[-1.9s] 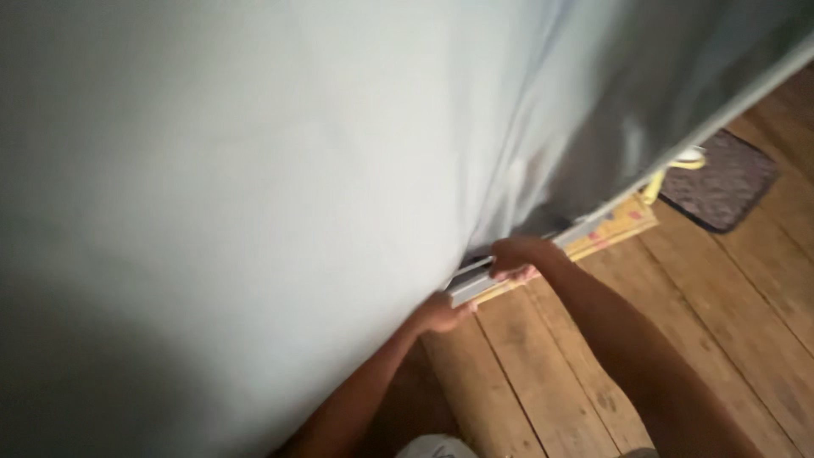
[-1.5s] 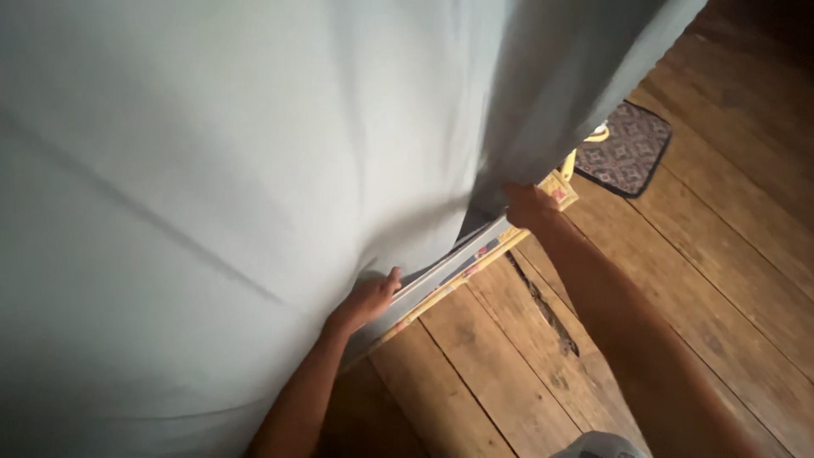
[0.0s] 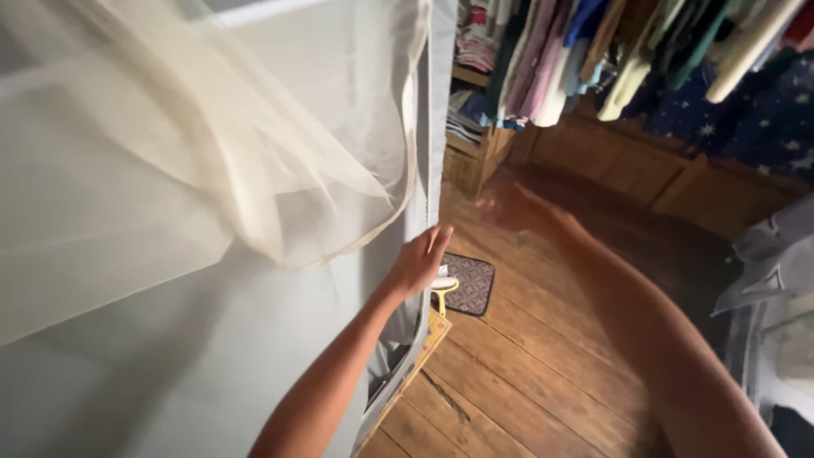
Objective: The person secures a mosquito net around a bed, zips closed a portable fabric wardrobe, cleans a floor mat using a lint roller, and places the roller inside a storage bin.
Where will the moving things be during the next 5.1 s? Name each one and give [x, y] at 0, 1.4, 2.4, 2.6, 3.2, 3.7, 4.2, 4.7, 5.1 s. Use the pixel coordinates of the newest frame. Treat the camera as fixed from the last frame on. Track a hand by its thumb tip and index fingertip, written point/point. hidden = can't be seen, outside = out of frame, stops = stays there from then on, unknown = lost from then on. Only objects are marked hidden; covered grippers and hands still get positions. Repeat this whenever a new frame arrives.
pale grey fabric curtain: [203, 343] outside outside outside hidden hidden hidden hidden hidden
left hand: [447, 232]/[448, 235] outside outside unknown
right hand: [488, 211]/[485, 207] outside outside outside outside outside outside outside outside

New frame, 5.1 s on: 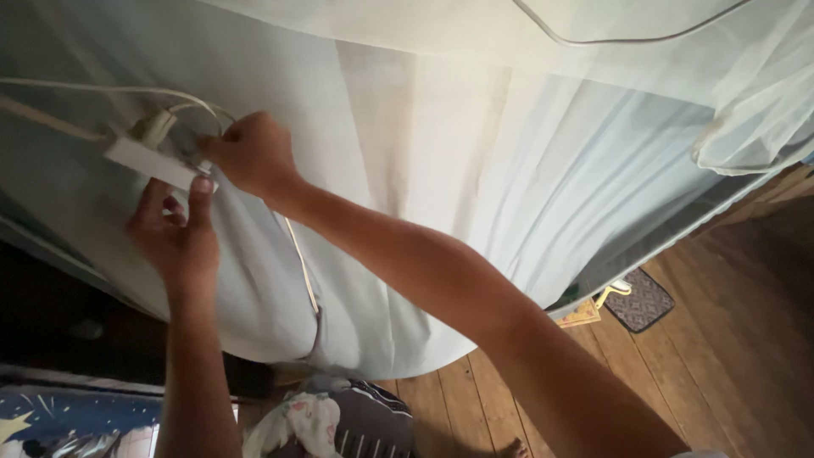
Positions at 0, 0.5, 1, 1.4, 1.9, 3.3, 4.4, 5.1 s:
pale grey fabric curtain: [407, 184] [407, 184] [407, 184] [407, 184] [358, 208] [314, 243] [356, 212] [430, 200]
white power strip: [159, 164] [144, 160] [143, 162] [141, 165] [94, 209] outside hidden hidden
small white plug with thin cord: [206, 162] [200, 162] [199, 165] [195, 165] [289, 56] [153, 254] hidden hidden
left hand: [205, 176]/[196, 170] [188, 181]/[183, 176] [191, 187]/[178, 174] [189, 186]/[174, 171] [125, 222]/[121, 219] [45, 193]/outside [167, 239]/[168, 246] [268, 233]/[246, 239]
right hand: [202, 143]/[231, 166] [191, 140]/[208, 165] [193, 147]/[213, 172] [185, 141]/[214, 165] [280, 63]/[298, 82] [275, 184]/[285, 186] [351, 230]/[350, 221] [528, 212]/[537, 156]

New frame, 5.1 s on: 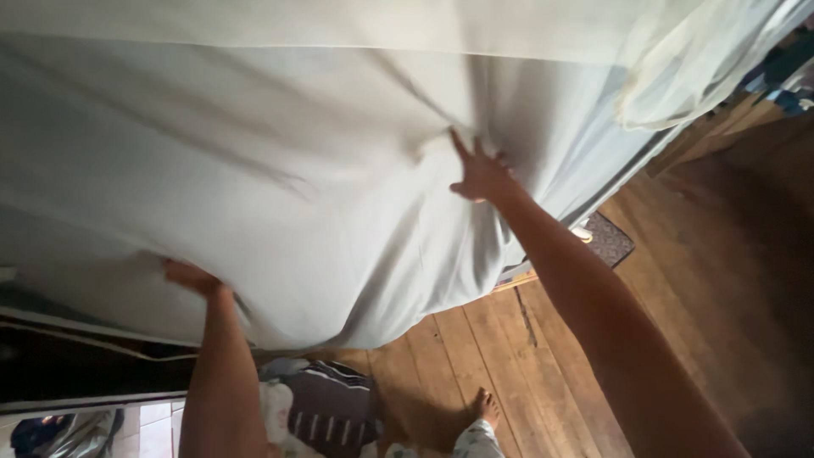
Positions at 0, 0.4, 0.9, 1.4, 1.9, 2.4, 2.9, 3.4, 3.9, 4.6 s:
pale grey fabric curtain: [331, 191] [394, 169] [396, 166] [530, 133] [530, 133] [530, 133] [530, 133] [530, 133] hidden hidden
sheer white mosquito net flap: [420, 28] [420, 28] [420, 28] outside outside outside [422, 49] [433, 77] [404, 108] [424, 102]
left hand: [182, 239]/[162, 247] [313, 194]/[309, 192] [450, 167]/[436, 170] [573, 55]/[565, 66] [614, 128]/[608, 128] [679, 38]/[673, 15] outside [522, 115]/[496, 112] [450, 166]/[441, 175] [558, 95]/[552, 91]
right hand: [449, 189]/[453, 128] [521, 174]/[526, 117] [586, 149]/[585, 123] [630, 93]/[631, 90] outside [648, 23]/[656, 29] [613, 170]/[610, 162] [603, 195]/[601, 182] [601, 198]/[600, 187] [738, 41]/[735, 41]

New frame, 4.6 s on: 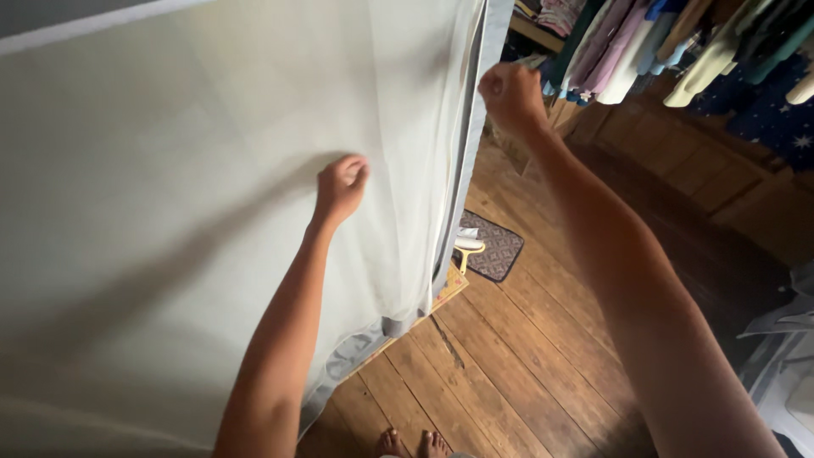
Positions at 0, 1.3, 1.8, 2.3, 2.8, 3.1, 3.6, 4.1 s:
sheer white mosquito net flap: [242, 204] [242, 184] [261, 165] [291, 146] [284, 167] [276, 172] stops
left hand: [364, 162]/[361, 159] [459, 22]/outside outside [469, 19]/[471, 8] outside outside outside outside
right hand: [484, 85]/[482, 85] outside outside outside outside outside outside outside

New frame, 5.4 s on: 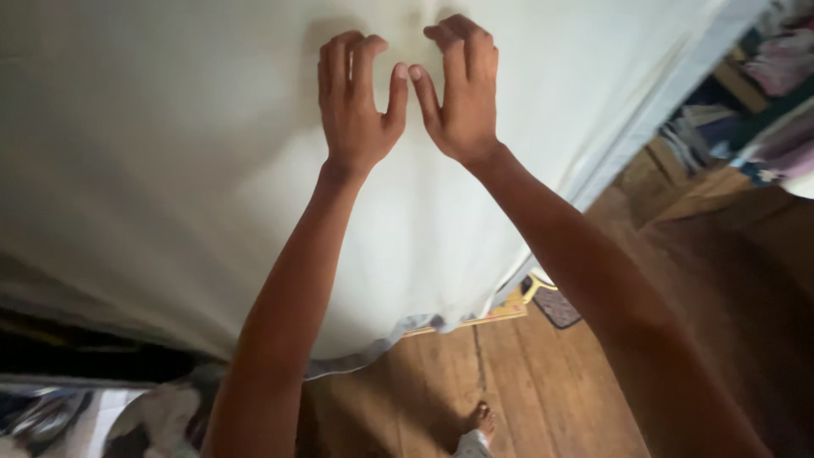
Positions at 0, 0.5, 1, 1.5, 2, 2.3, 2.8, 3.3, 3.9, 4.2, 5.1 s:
sheer white mosquito net flap: [369, 184] [298, 207] [335, 162] [335, 162] [335, 162] [335, 162] [364, 178] [357, 186] [215, 189] stops
left hand: [400, 63]/[383, 42] [215, 116]/[188, 99] [92, 139]/[57, 125] outside outside [72, 153]/[42, 131] [275, 167]/[250, 116] [307, 191]/[289, 136] [245, 231]/[232, 180] [189, 257]/[168, 208] outside
right hand: [413, 66]/[430, 28] [242, 114]/[241, 71] [140, 132]/[124, 85] outside outside [99, 155]/[87, 118] [435, 176]/[443, 128] [434, 198]/[447, 156] [323, 246]/[338, 205] [258, 275]/[285, 239] outside

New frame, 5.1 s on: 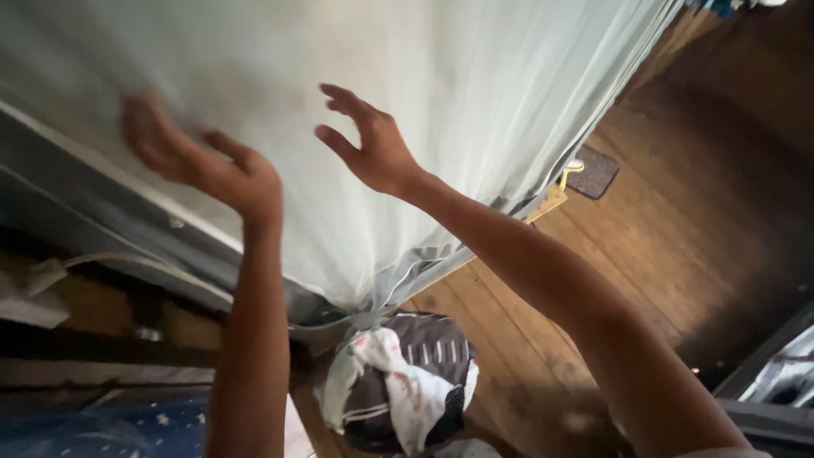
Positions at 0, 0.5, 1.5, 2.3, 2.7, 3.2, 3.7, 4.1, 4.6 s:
sheer white mosquito net flap: [382, 114] [382, 114] [382, 129] [389, 145] [385, 157] [377, 178] [382, 177] [378, 187] [373, 200]
left hand: [207, 123]/[159, 96] outside outside [106, 241]/[108, 232] [159, 265]/[162, 251] [222, 300]/[223, 291] [263, 306]/[263, 302] [270, 313]/[272, 311] [293, 312]/[290, 319]
right hand: [320, 134]/[326, 87] [152, 144]/[137, 105] [39, 164]/outside [145, 237]/[147, 237] [150, 265]/[150, 256] [210, 303]/[211, 298] [248, 306]/[249, 301] [265, 310]/[267, 307] [288, 318]/[289, 317]

